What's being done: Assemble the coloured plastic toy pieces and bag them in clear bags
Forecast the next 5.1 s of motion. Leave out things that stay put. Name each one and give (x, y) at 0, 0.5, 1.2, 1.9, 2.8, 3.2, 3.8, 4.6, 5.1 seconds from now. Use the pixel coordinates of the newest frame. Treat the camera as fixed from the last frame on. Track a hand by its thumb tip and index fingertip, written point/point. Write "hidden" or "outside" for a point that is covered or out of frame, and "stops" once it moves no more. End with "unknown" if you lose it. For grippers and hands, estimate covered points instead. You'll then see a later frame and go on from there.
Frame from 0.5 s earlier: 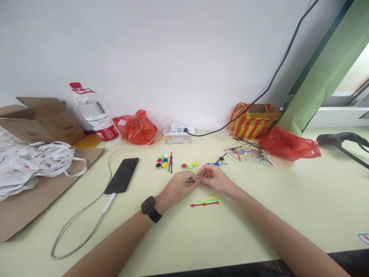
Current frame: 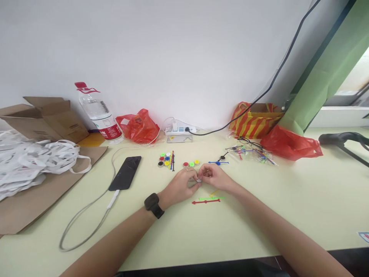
white plastic arrow: (198, 180) (199, 178) (199, 178) (199, 178) (199, 178) (199, 178) (201, 172) (213, 160) (211, 158)
white plastic disc: (199, 182) (199, 179) (199, 179) (199, 179) (199, 179) (199, 179) (201, 175) (216, 163) hidden
yellow plastic arrow: (215, 192) (215, 192) (216, 191) (215, 166) (208, 171) (207, 171) (205, 173) (222, 164) hidden
left hand: (200, 184)/(199, 185) (193, 170)/(193, 169) (189, 168)/(191, 169) (192, 170)/(196, 169) (192, 169)/(193, 168) (193, 172)/(196, 167) (193, 172)/(196, 171) (194, 174)/(195, 169) (196, 178)/(197, 180)
right hand: (196, 179)/(200, 178) (210, 161)/(206, 168) (223, 192)/(222, 192) (219, 168)/(220, 169) (208, 171)/(208, 172) (206, 172)/(206, 174) (207, 173)/(206, 175) (217, 162)/(215, 162) (212, 170)/(204, 171)

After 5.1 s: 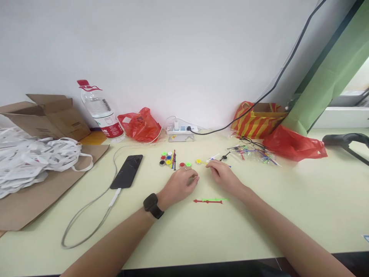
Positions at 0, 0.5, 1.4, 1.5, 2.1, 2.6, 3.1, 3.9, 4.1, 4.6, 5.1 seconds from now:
yellow plastic arrow: hidden hidden (209, 178) (209, 179) (202, 178) (200, 178) (204, 179) stops
yellow plastic disc: (198, 162) (198, 162) (201, 181) (202, 184) (202, 181) stops
red plastic arrow: (208, 202) (208, 202) (208, 202) (208, 202) (208, 202) (208, 202) (208, 202) (208, 202) (208, 202) (214, 210) (225, 205)
left hand: (197, 178)/(199, 179) (194, 176)/(195, 171) (203, 187)/(201, 172) (205, 192)/(205, 175) (203, 180)/(204, 179) (198, 180)/(203, 181) (201, 185)/(206, 186) (192, 170)/(197, 166) (188, 167)/(193, 164) (184, 164)/(191, 161) (186, 168)/(191, 166)
right hand: (214, 169)/(206, 170) (215, 169)/(207, 170) (216, 173)/(218, 179) (216, 174)/(220, 179) (211, 179)/(208, 180) (209, 180)/(206, 177) (210, 181)/(206, 178) (217, 156)/(218, 171) (213, 181)/(220, 186) (229, 214)/(232, 208) (220, 201)/(220, 198)

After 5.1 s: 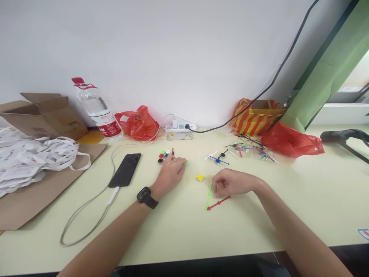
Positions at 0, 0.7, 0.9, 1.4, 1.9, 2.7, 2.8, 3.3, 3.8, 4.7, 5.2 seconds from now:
green plastic arrow: (209, 195) (210, 195) (209, 195) (219, 190) (219, 191) (209, 170) (206, 169) (199, 169) (196, 171) (194, 170) (192, 170)
green plastic disc: (186, 163) (185, 163) (183, 161) (182, 157) (183, 157) (186, 160) (188, 160) (198, 171) (198, 172) (197, 171) (193, 172)
left hand: (184, 166)/(189, 164) (184, 165)/(188, 164) (183, 163)/(188, 160) (183, 158)/(185, 157) (188, 160)/(184, 156) (192, 163)/(189, 157) (193, 165)/(190, 158) (203, 178)/(204, 169) (203, 177)/(204, 171) (200, 171)/(201, 170) (198, 171)/(196, 168)
right hand: (217, 198)/(217, 195) (223, 210)/(211, 203) (223, 211)/(208, 200) (231, 201)/(219, 196) (226, 190)/(225, 190) (212, 168)/(214, 171) (210, 166)/(209, 169) (204, 169)/(201, 170) (203, 172)/(200, 173) (202, 174)/(199, 176) (204, 178)/(202, 180)

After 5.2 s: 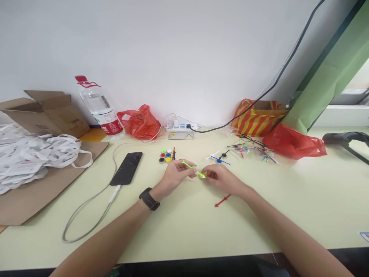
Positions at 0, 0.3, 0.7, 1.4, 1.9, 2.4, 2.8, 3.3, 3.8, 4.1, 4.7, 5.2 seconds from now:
yellow plastic disc: (202, 176) (216, 167) stops
green plastic arrow: (194, 169) (195, 169) (195, 167) (194, 162) (195, 163) (191, 164) (195, 165) (191, 161) (192, 161) (195, 165) (201, 174) (212, 164)
green plastic disc: (195, 171) (195, 170) (195, 168) (194, 162) (195, 163) (193, 164) (195, 165) (192, 161) (192, 161) (195, 165) (200, 172) (213, 165)
red plastic disc: (180, 161) (180, 161) (180, 161) (180, 161) (180, 161) (180, 161) (180, 161) (180, 161) (180, 161) (180, 161) (180, 161) (186, 165)
left hand: (199, 170)/(197, 167) (200, 169)/(197, 168) (202, 173)/(196, 171) (196, 166)/(194, 161) (195, 165)/(196, 160) (193, 164)/(196, 160) (193, 166)/(196, 159) (191, 161)/(193, 157) (191, 161)/(193, 157) (195, 166)/(195, 161) (202, 178)/(202, 171) (190, 168)/(192, 162)
right hand: (205, 177)/(203, 180) (219, 170)/(218, 170) (200, 177)/(201, 178) (220, 156)/(230, 178) (222, 151)/(219, 166) (220, 156)/(208, 162) (215, 161)/(204, 168) (215, 157)/(207, 155) (212, 167)/(208, 178) (207, 164)/(206, 166) (201, 171)/(205, 178) (218, 171)/(221, 174)

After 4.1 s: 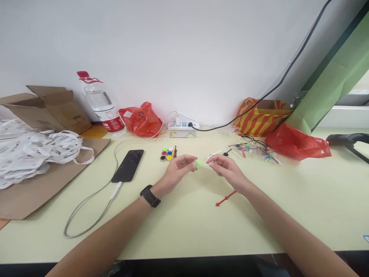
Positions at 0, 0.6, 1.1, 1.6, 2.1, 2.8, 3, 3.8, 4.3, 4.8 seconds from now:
green plastic arrow: (197, 164) (204, 173) (214, 163) (216, 166) (216, 166) (216, 166) (216, 166) hidden hidden hidden
green plastic disc: (197, 164) (203, 171) (215, 165) (218, 170) stops
red plastic arrow: (226, 198) (226, 198) (226, 198) (226, 198) (223, 197) (213, 188) (211, 180) (202, 168) (203, 165) (199, 167)
red plastic disc: hidden (182, 159) (188, 164) (194, 169) (199, 174) (198, 171) stops
left hand: (198, 165)/(198, 160) (204, 177)/(204, 170) (192, 167)/(194, 160) (190, 170)/(193, 167) (200, 177)/(203, 171) (205, 177)/(204, 172) (205, 174)/(202, 172) (204, 172)/(204, 169) (205, 176)/(203, 168) (205, 176)/(203, 168)
right hand: (210, 163)/(208, 165) (203, 170)/(207, 177) (219, 171)/(223, 174) (230, 205)/(227, 199) (225, 199)/(223, 199) (213, 190)/(210, 191) (210, 179)/(208, 184) (203, 171)/(203, 169) (208, 166)/(202, 166) (203, 173)/(206, 171)

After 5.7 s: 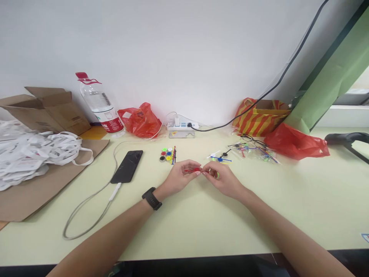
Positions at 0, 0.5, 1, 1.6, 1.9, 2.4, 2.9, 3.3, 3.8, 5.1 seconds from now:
left hand: (203, 173)/(202, 168) (194, 168)/(200, 164) (199, 165)/(200, 162) (197, 164)/(198, 160) (199, 166)/(201, 163) (203, 173)/(203, 169) (199, 167)/(197, 163) stops
right hand: (205, 174)/(203, 175) (205, 168)/(204, 169) (209, 164)/(205, 156) (211, 164)/(215, 184) (206, 167)/(207, 174) (204, 169)/(207, 177) (213, 159)/(213, 177) (217, 156)/(212, 164) (211, 161)/(203, 167) (219, 151)/(214, 171)

